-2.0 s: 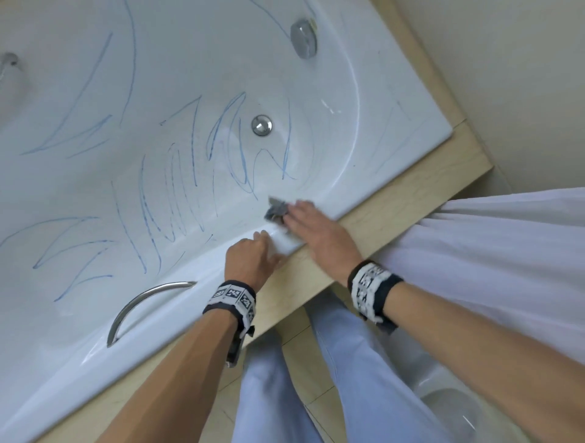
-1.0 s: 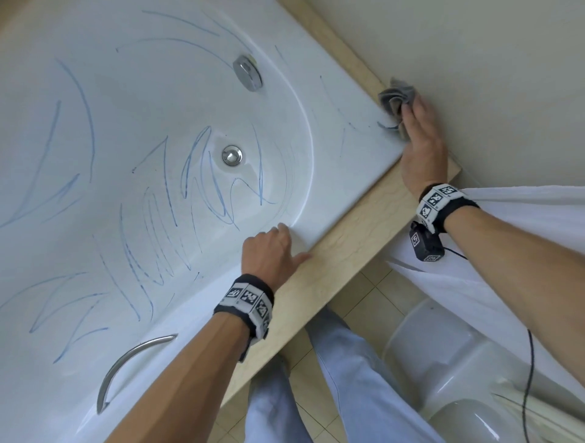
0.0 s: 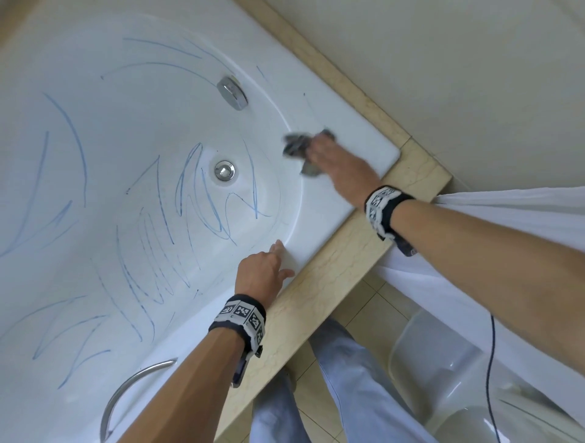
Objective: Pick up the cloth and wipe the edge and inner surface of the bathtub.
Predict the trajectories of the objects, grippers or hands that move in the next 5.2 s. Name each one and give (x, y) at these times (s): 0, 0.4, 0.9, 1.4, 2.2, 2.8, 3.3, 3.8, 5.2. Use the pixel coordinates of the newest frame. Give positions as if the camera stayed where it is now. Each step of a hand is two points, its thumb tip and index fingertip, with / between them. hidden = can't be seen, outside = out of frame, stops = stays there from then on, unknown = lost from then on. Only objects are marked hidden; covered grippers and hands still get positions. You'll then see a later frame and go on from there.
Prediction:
gray cleaning cloth: (306, 150) (303, 142) (283, 110) (320, 128) (226, 50) (200, 59) (233, 87) (266, 137) (192, 306)
left hand: (291, 265)/(276, 239) (291, 265)/(276, 239) (291, 264)/(276, 235) (292, 264)/(274, 257) (286, 251)/(272, 244) (256, 229)/(250, 239) (250, 257)/(233, 271) (224, 313)/(205, 293) (206, 321)/(162, 322)
right hand: (344, 161)/(312, 142) (323, 171)/(305, 143) (303, 138)/(282, 111) (329, 155)/(320, 128) (253, 64)/(227, 49) (210, 51)/(205, 56) (248, 92)/(249, 96) (279, 138)/(281, 138) (202, 302)/(205, 299)

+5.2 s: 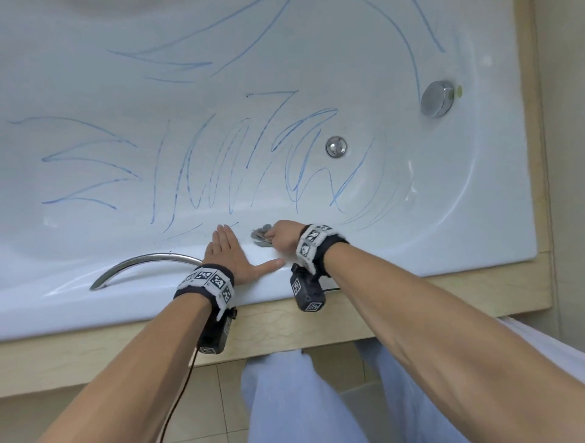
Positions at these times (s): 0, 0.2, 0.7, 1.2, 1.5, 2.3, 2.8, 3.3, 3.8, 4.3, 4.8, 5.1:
gray cleaning cloth: (262, 236) (277, 233) (299, 229) (213, 233) (258, 229) (280, 222) (214, 230) (260, 218) (187, 229) (212, 220) (193, 231) (225, 218)
left hand: (283, 260)/(225, 228) (272, 274)/(220, 229) (185, 237)/(163, 258) (182, 239)/(163, 258) (179, 240)/(164, 256) (178, 240)/(169, 254) (180, 240)/(166, 254) (179, 241)/(162, 251) (181, 240)/(166, 254) (180, 241)/(162, 253) stops
right hand: (278, 240)/(274, 238) (288, 236)/(285, 229) (299, 223)/(310, 223) (227, 236)/(219, 238) (266, 231)/(264, 237) (281, 221)/(281, 221) (229, 227)/(216, 229) (267, 218)/(261, 221) (201, 229)/(185, 235) (226, 223)/(211, 223) (213, 231)/(194, 235) (236, 221)/(226, 223)

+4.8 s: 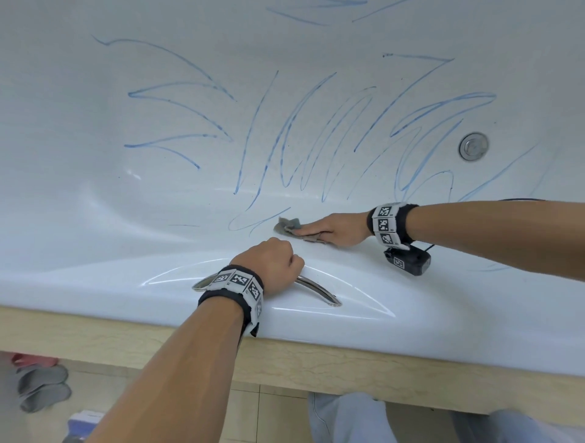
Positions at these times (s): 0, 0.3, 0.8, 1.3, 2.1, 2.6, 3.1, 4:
gray cleaning cloth: (293, 229) (321, 212) (268, 207) (264, 221) (281, 221) (294, 224) (292, 199) (265, 218)
left hand: (295, 252)/(278, 267) (295, 253)/(277, 267) (296, 253)/(281, 266) (298, 252)/(279, 267) (246, 240)/(233, 264) (246, 240)/(227, 266) stops
right hand: (318, 235)/(294, 233) (335, 220)/(320, 217) (275, 212)/(273, 215) (279, 229)/(279, 232) (291, 214)/(278, 218) (298, 225)/(303, 227) (296, 203)/(295, 197) (265, 221)/(265, 218)

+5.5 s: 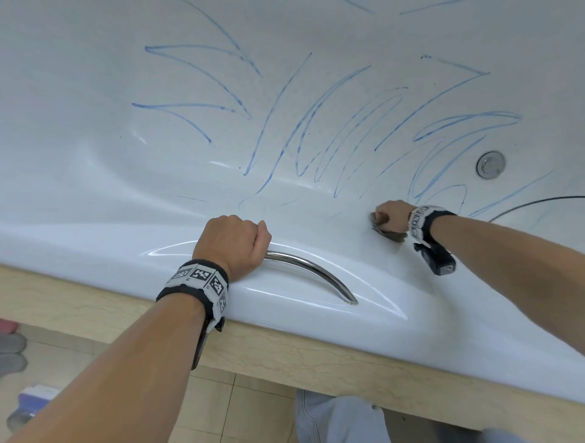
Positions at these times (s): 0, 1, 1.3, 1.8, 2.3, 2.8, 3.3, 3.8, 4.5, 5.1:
gray cleaning cloth: (386, 228) (323, 221) (328, 229) (291, 243) (325, 229) (354, 218) (298, 215) (288, 201) (303, 204) (300, 206)
right hand: (375, 222)/(386, 224) (320, 218)/(321, 218) (321, 220)/(322, 222) (295, 252)/(297, 253) (327, 225)/(334, 226) (359, 213)/(354, 214) (291, 211)/(292, 211) (288, 194)/(288, 193) (299, 198)/(297, 198) (293, 201)/(294, 203)

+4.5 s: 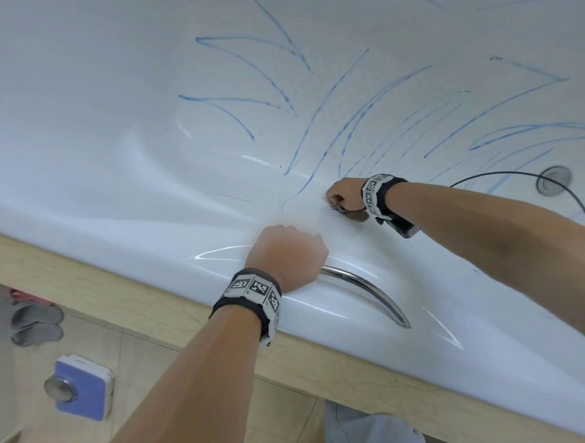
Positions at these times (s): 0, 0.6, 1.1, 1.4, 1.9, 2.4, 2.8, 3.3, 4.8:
gray cleaning cloth: (346, 210) (343, 212) (337, 214) (346, 207) (340, 210) (303, 203) (301, 203) (299, 217) (290, 210)
left hand: (314, 238)/(294, 262) (314, 238)/(293, 260) (313, 238)/(294, 256) (313, 239)/(293, 257) (316, 237)/(295, 257) (315, 238)/(295, 258) (315, 239)/(294, 261) (311, 243)/(294, 259) (147, 218)/(155, 201)
right hand: (342, 203)/(341, 204) (335, 207)/(337, 209) (333, 204)/(332, 208) (350, 201)/(345, 206) (338, 201)/(332, 206) (298, 195)/(294, 201) (300, 193)/(295, 199) (297, 205)/(292, 214) (278, 201)/(277, 206)

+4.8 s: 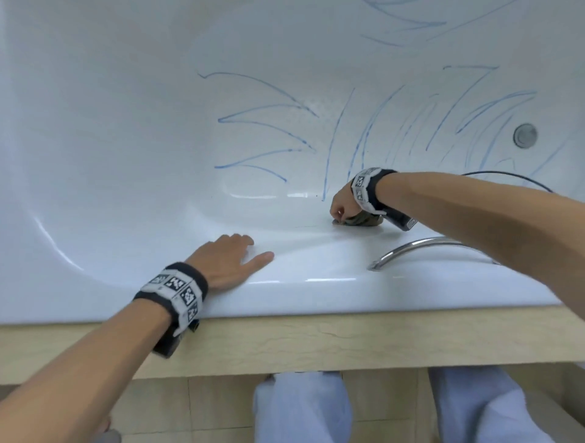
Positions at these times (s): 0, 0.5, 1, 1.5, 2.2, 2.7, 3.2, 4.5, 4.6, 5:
gray cleaning cloth: (357, 219) (294, 226) (297, 224) (353, 227) (359, 186) (351, 184) (349, 214) (327, 190) (329, 179) (326, 198)
left hand: (272, 253)/(254, 246) (256, 245)/(239, 264) (255, 244)/(238, 266) (289, 241)/(276, 243) (304, 237)/(273, 236) (302, 238)/(265, 233) (303, 238)/(269, 228) (302, 239)/(272, 226) (302, 240)/(273, 225) (302, 241)/(275, 222)
right hand: (344, 215)/(345, 220) (287, 219)/(287, 225) (289, 217)/(288, 226) (342, 217)/(340, 226) (363, 190)/(354, 187) (356, 185)/(353, 182) (343, 212)/(343, 214) (338, 189)/(329, 191) (342, 179)/(332, 180) (337, 199)/(332, 199)

